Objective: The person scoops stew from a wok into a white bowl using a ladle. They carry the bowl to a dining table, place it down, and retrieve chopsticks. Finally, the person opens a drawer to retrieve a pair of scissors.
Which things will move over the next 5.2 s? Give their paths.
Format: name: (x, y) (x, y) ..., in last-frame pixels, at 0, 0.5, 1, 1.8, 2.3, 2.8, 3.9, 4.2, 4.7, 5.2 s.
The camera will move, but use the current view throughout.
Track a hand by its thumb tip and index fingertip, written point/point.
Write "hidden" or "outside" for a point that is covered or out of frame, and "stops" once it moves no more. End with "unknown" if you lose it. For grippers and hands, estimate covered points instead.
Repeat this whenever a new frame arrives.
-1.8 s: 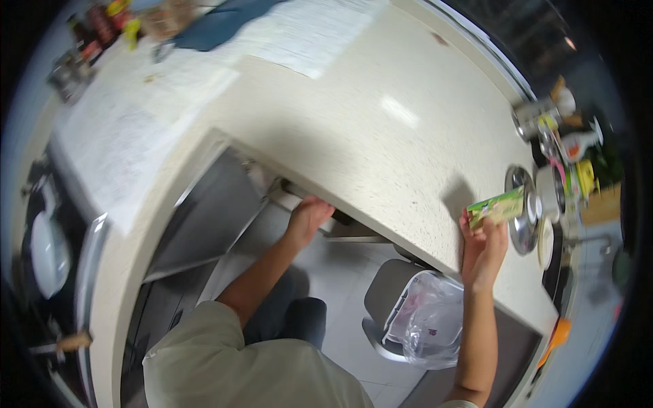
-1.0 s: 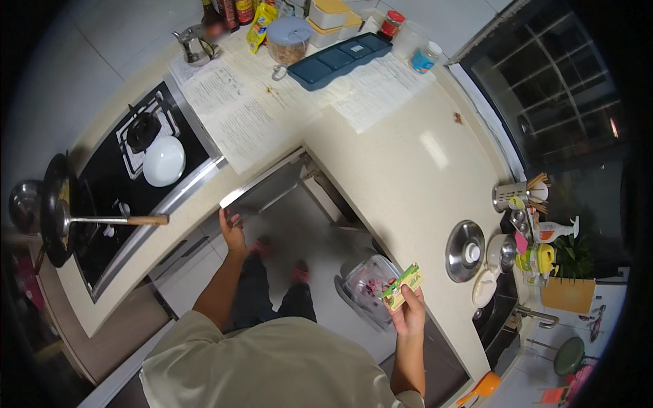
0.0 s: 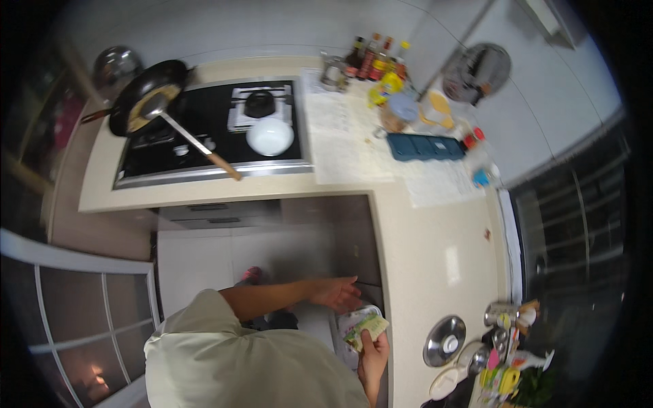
small green and yellow packet: (366, 330) (183, 240) (126, 261) (61, 285) (41, 252) (41, 242) hidden (41, 312) (41, 285) (42, 259)
white-framed sliding glass door: (82, 321) (82, 321) (82, 321) (82, 321) hidden hidden hidden hidden (12, 173) hidden
left hand: (355, 282)/(359, 296) (171, 242)/(178, 240) (120, 250)/(125, 246) (52, 278)/(57, 277) (34, 250)/(37, 256) (32, 236)/(36, 241) unknown
right hand: (367, 331)/(369, 322) (178, 243)/(187, 242) (193, 148)/(208, 145) (190, 174)/(195, 176) (132, 232)/(136, 232) (131, 233)/(136, 234) (110, 215)/(114, 214) (102, 222)/(104, 221) (110, 230)/(114, 226) (122, 244)/(128, 239)

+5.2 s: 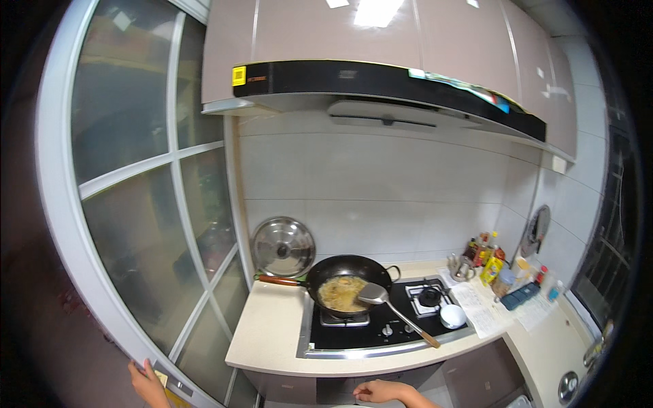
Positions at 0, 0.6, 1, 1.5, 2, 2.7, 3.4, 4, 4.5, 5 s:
small green and yellow packet: (161, 380) (156, 399) outside (375, 389) (384, 383) (360, 399) (301, 392) (272, 377) (277, 377) (282, 375)
white-framed sliding glass door: (158, 214) (214, 277) stops
white bowl: (453, 316) (453, 316) (453, 316) (450, 317) (412, 341) (367, 352) (304, 347) (282, 337) (288, 337) (293, 336)
metal ladle with wooden handle: (400, 314) (400, 314) (400, 314) (400, 314) (400, 314) (392, 317) (390, 268) (374, 270) (389, 258) (382, 285)
left hand: (143, 362)/(132, 362) (143, 380)/(141, 377) (282, 395)/(292, 393) (383, 369)/(384, 368) (397, 362)/(396, 368) (354, 378)/(366, 386) (292, 374)/(302, 373) (273, 359)/(277, 360) (277, 360)/(283, 360) (281, 359)/(286, 360)
right hand: (357, 397)/(354, 394) (375, 390)/(376, 391) (458, 332)/(454, 334) (454, 332)/(452, 331) (427, 351)/(419, 347) (425, 344)/(425, 336) (423, 268)/(415, 263) (398, 259)/(397, 261) (403, 247)/(405, 248) (408, 282)/(405, 282)

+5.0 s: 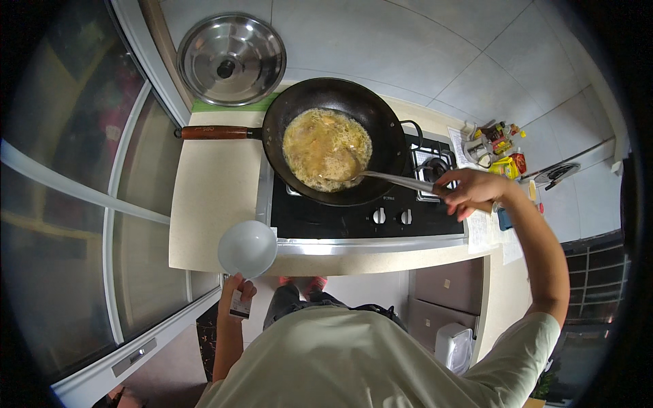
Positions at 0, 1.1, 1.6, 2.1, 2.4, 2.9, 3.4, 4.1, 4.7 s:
small green and yellow packet: (241, 304) (208, 272) (240, 238) (307, 181) (313, 171) (307, 171) (295, 172) (263, 188) (214, 243)
white bowl: (247, 250) (234, 200) (285, 169) (343, 126) (352, 113) (345, 114) (331, 112) (297, 120) (231, 164)
metal ladle with wooden handle: (403, 182) (369, 165) (410, 181) (457, 164) (459, 180) (464, 171) (458, 155) (440, 139) (429, 142)
left hand: (236, 275)/(242, 275) (213, 230)/(220, 230) (258, 191)/(256, 206) (326, 138)/(329, 150) (338, 125)/(340, 135) (327, 126)/(334, 133) (312, 127)/(323, 135) (273, 142)/(278, 150) (208, 197)/(222, 197)
right hand: (448, 200)/(438, 186) (401, 212)/(403, 193) (444, 228)/(442, 208) (505, 229)/(503, 203) (506, 246)/(504, 218) (520, 244)/(518, 219) (518, 241)/(518, 216) (491, 216)/(491, 187) (468, 156)/(456, 142)

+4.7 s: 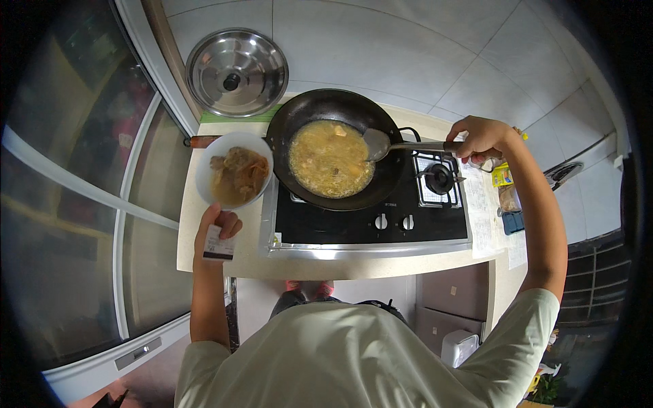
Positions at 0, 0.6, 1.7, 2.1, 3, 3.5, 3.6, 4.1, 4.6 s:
small green and yellow packet: (218, 244) (211, 259) (221, 258) (237, 251) (307, 176) (299, 174) (297, 174) (266, 191) (228, 256)
white bowl: (235, 170) (214, 188) (236, 186) (266, 179) (350, 122) (336, 121) (334, 120) (302, 128) (245, 185)
metal ladle with wooden handle: (423, 146) (361, 173) (372, 168) (405, 190) (465, 176) (449, 162) (449, 162) (441, 152) (426, 144)
left hand: (214, 201)/(226, 201) (199, 221)/(213, 217) (215, 219)/(226, 218) (242, 209)/(243, 217) (329, 134)/(338, 142) (318, 133)/(326, 139) (316, 132)/(326, 138) (277, 151)/(283, 156) (223, 215)/(233, 220)
right hand: (461, 158)/(450, 145) (385, 210)/(387, 196) (395, 221)/(398, 205) (439, 233)/(437, 214) (520, 239)/(515, 209) (516, 243)/(512, 214) (518, 240)/(513, 213) (493, 232)/(493, 200) (466, 154)/(450, 143)

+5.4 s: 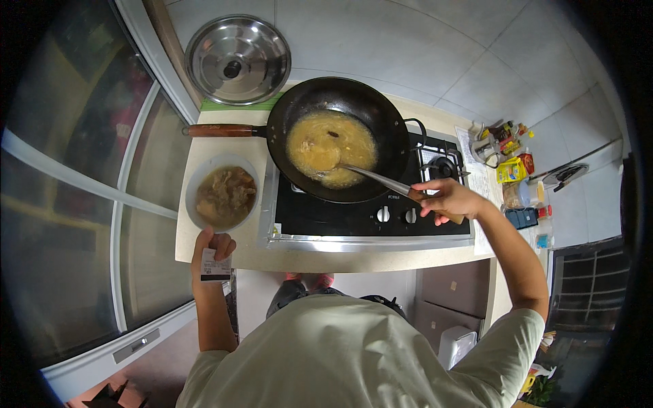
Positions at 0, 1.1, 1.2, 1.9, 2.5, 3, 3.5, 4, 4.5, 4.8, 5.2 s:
small green and yellow packet: (215, 265) (218, 256) (220, 254) (278, 200) (318, 167) (313, 169) (307, 169) (271, 187) (230, 229) (219, 244) (211, 247)
white bowl: (222, 192) (231, 183) (235, 182) (315, 134) (352, 109) (350, 113) (343, 113) (309, 121) (256, 149) (236, 164) (226, 167)
metal ladle with wooden handle: (383, 180) (378, 153) (383, 158) (456, 157) (455, 167) (457, 162) (463, 153) (458, 157) (430, 157) (410, 174) (376, 173)
left hand: (205, 225)/(216, 223) (212, 213)/(221, 216) (215, 210)/(224, 214) (291, 156)/(296, 162) (336, 123)/(341, 130) (330, 127)/(335, 130) (325, 127)/(329, 130) (284, 143)/(284, 153) (230, 178)/(243, 182) (214, 196)/(226, 197) (200, 202)/(216, 199)
right hand: (425, 205)/(415, 189) (410, 197)/(409, 182) (417, 203)/(416, 188) (513, 221)/(508, 198) (507, 243)/(506, 215) (512, 246)/(516, 220) (525, 246)/(524, 222) (503, 215)/(499, 191) (476, 151)/(463, 146) (458, 184)/(447, 177) (412, 196)/(405, 186)

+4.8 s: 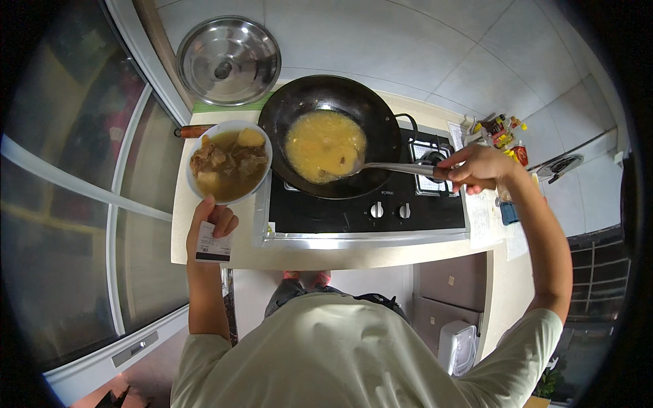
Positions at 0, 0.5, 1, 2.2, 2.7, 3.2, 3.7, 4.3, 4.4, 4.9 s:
small green and yellow packet: (213, 243) (206, 245) (206, 244) (230, 231) (256, 204) (295, 165) (294, 164) (294, 162) (295, 161) (279, 167)
white bowl: (229, 162) (219, 166) (217, 165) (254, 156) (291, 138) (331, 108) (332, 108) (333, 108) (334, 108) (316, 108)
metal ladle with wooden handle: (403, 168) (369, 169) (352, 149) (398, 159) (439, 153) (454, 146) (456, 137) (460, 134) (459, 134) (458, 125)
left hand: (207, 195)/(219, 195) (193, 201)/(210, 198) (195, 199)/(208, 197) (232, 186)/(236, 194) (269, 161)/(264, 171) (310, 122)/(317, 129) (310, 121)/(321, 125) (312, 119)/(322, 127) (312, 118)/(324, 123) (293, 122)/(301, 127)
right hand: (451, 178)/(440, 171) (406, 191)/(398, 181) (387, 188)/(384, 174) (436, 212)/(433, 194) (502, 212)/(494, 192) (526, 211)/(516, 187) (532, 211)/(523, 181) (536, 214)/(531, 179) (536, 217)/(529, 183) (520, 214)/(518, 181)

